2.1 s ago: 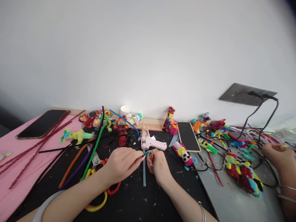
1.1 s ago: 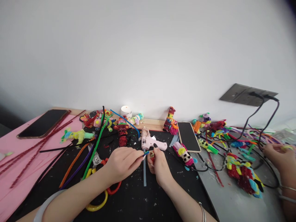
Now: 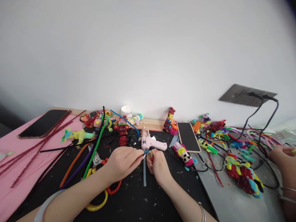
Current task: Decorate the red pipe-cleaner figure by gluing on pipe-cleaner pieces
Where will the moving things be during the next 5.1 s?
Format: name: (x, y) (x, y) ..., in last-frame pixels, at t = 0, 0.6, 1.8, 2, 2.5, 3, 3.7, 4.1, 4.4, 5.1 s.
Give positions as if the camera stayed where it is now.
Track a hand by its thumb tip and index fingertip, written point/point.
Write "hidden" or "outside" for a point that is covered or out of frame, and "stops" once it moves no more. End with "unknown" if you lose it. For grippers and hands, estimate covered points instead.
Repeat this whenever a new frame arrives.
small green and blue pipe-cleaner coil: (146, 152) (145, 150) (142, 149) (144, 150) (142, 149) (143, 150) (143, 145) (147, 148) stops
left hand: (141, 156)/(143, 155) (140, 154)/(142, 154) (143, 150)/(139, 155) (143, 149)/(140, 156) (141, 145)/(138, 153) (140, 150)/(138, 157) (140, 145)/(140, 146) (142, 150)/(143, 150) (141, 151)/(144, 151) (142, 152)/(144, 153)

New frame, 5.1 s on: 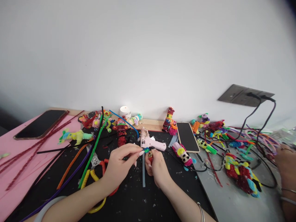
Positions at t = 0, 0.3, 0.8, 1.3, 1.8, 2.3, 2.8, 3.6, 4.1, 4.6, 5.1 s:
small green and blue pipe-cleaner coil: (146, 150) (141, 142) (132, 133) (119, 144) (128, 162) (120, 144) stops
red lighter: (151, 157) (154, 155) (149, 149) (124, 160) (129, 161) stops
pale pink hot glue gun: (150, 142) (150, 142) (150, 142) (150, 142) (150, 142) (148, 142) (148, 142) (150, 142) (164, 131) (158, 138) (150, 145)
left hand: (140, 153)/(143, 154) (137, 143)/(137, 144) (131, 131)/(130, 136) (120, 141)/(119, 144) (130, 157)/(132, 161) (115, 135)/(118, 136) (122, 142)/(119, 141) (118, 136)/(115, 141) (124, 139)/(117, 134) (127, 140)/(118, 138) (125, 139)/(120, 137)
right hand: (150, 148)/(150, 165) (156, 145)/(151, 160) (149, 151)/(146, 145) (140, 164)/(128, 151) (151, 149)/(145, 148) (161, 145)/(158, 134) (160, 147)/(156, 136) (160, 150)/(156, 137) (165, 143)/(170, 130) (155, 145)/(154, 136) (147, 151)/(145, 147)

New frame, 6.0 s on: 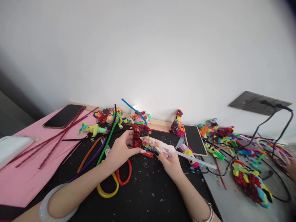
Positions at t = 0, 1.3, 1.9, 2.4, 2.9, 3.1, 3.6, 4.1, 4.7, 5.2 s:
red pipe-cleaner figure with long blue stem: (139, 129) (139, 128) (138, 127) (139, 127) (139, 127) (139, 127) (137, 126) (138, 127) (139, 128) (134, 125)
left hand: (143, 149)/(138, 134) (142, 146)/(137, 135) (141, 146)/(136, 135) (141, 146)/(136, 135) (142, 146)/(136, 135) (141, 146)/(136, 136) (141, 144)/(135, 133) (141, 145)/(136, 134) (143, 147)/(137, 135) (141, 141)/(135, 130)
right hand: (156, 151)/(153, 148) (157, 152)/(157, 153) (156, 152)/(155, 152) (157, 152)/(155, 153) (157, 152)/(155, 153) (156, 152)/(154, 153) (157, 151)/(154, 150) (157, 152)/(154, 149) (158, 151)/(154, 147) (159, 149)/(157, 145)

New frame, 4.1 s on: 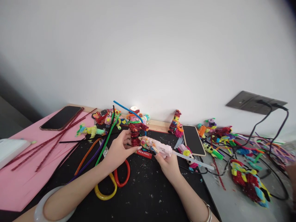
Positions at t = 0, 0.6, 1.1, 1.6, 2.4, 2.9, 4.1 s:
pale pink hot glue gun: (156, 146) (157, 146) (159, 144) (159, 140) (162, 143) stops
red pipe-cleaner figure with long blue stem: (136, 128) (137, 128) (132, 126) (126, 122) (130, 125) (135, 128) (142, 134)
left hand: (140, 146)/(135, 135) (141, 147)/(136, 136) (139, 142)/(133, 131) (135, 136)/(128, 127) (138, 140)/(131, 129) (141, 145)/(135, 133) (144, 153)/(142, 139)
right hand: (156, 152)/(152, 150) (156, 151)/(153, 148) (158, 149)/(155, 145) (168, 147)/(162, 136) (151, 142)/(149, 143) (147, 141)/(148, 140) (146, 143)/(148, 145)

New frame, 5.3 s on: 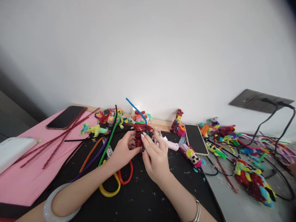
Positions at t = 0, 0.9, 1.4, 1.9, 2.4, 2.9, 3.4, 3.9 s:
small green and blue pipe-cleaner coil: hidden hidden hidden (131, 127) (119, 116) (101, 108) (123, 117) (126, 122)
red pipe-cleaner figure with long blue stem: (140, 129) (140, 129) (139, 128) (128, 118) (114, 107) (92, 98) (122, 112) (126, 116)
scissors with red and yellow handles: (116, 171) (116, 171) (116, 171) (116, 171) (108, 167) (142, 160) (145, 165) (168, 138)
left hand: (141, 147)/(140, 135) (138, 147)/(140, 135) (139, 146)/(139, 135) (136, 134)/(131, 124) (126, 124)/(117, 113) (114, 115)/(107, 106) (127, 124)/(126, 119) (131, 129)/(130, 124)
right hand: (146, 150)/(141, 136) (143, 151)/(139, 137) (143, 152)/(138, 138) (141, 157)/(134, 151) (118, 181)/(116, 164) (148, 172)/(144, 158) (160, 170)/(147, 157) (169, 150)/(168, 139)

